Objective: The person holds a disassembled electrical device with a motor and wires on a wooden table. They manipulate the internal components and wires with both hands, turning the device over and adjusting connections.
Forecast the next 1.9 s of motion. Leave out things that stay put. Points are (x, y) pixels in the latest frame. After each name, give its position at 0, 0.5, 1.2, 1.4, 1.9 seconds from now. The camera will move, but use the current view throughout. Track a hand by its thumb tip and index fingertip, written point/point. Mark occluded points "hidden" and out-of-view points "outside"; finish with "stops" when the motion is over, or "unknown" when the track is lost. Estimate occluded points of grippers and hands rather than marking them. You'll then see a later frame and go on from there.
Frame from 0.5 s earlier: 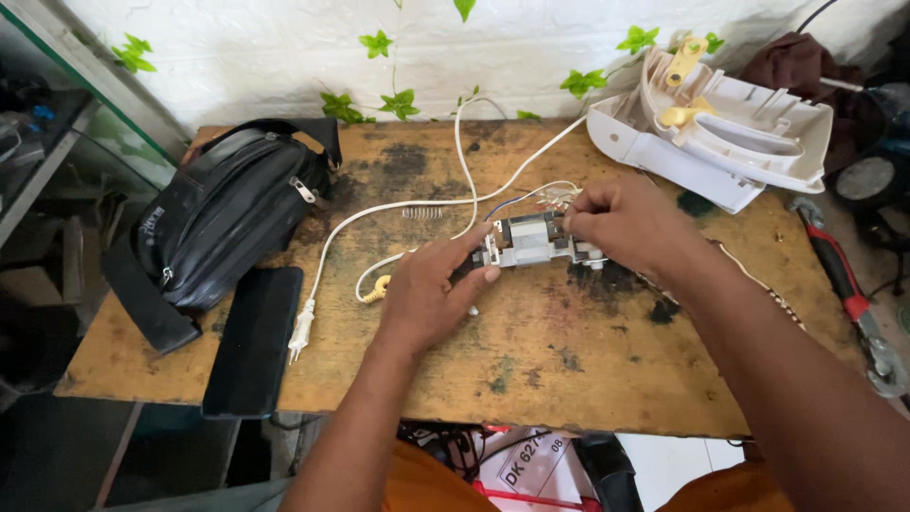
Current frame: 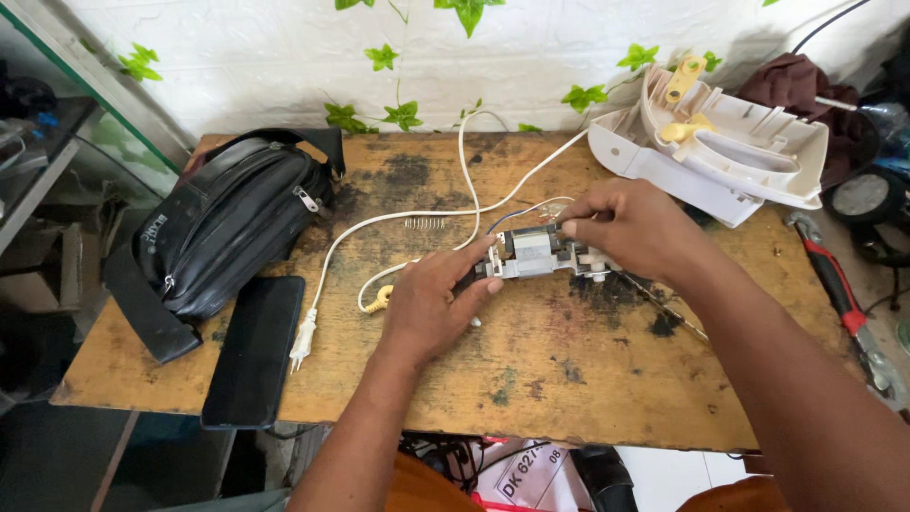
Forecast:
right hand: (570, 233)/(562, 224) (561, 230)/(560, 229) (569, 229)/(571, 231) (565, 227)/(567, 232) (566, 228)/(579, 232)

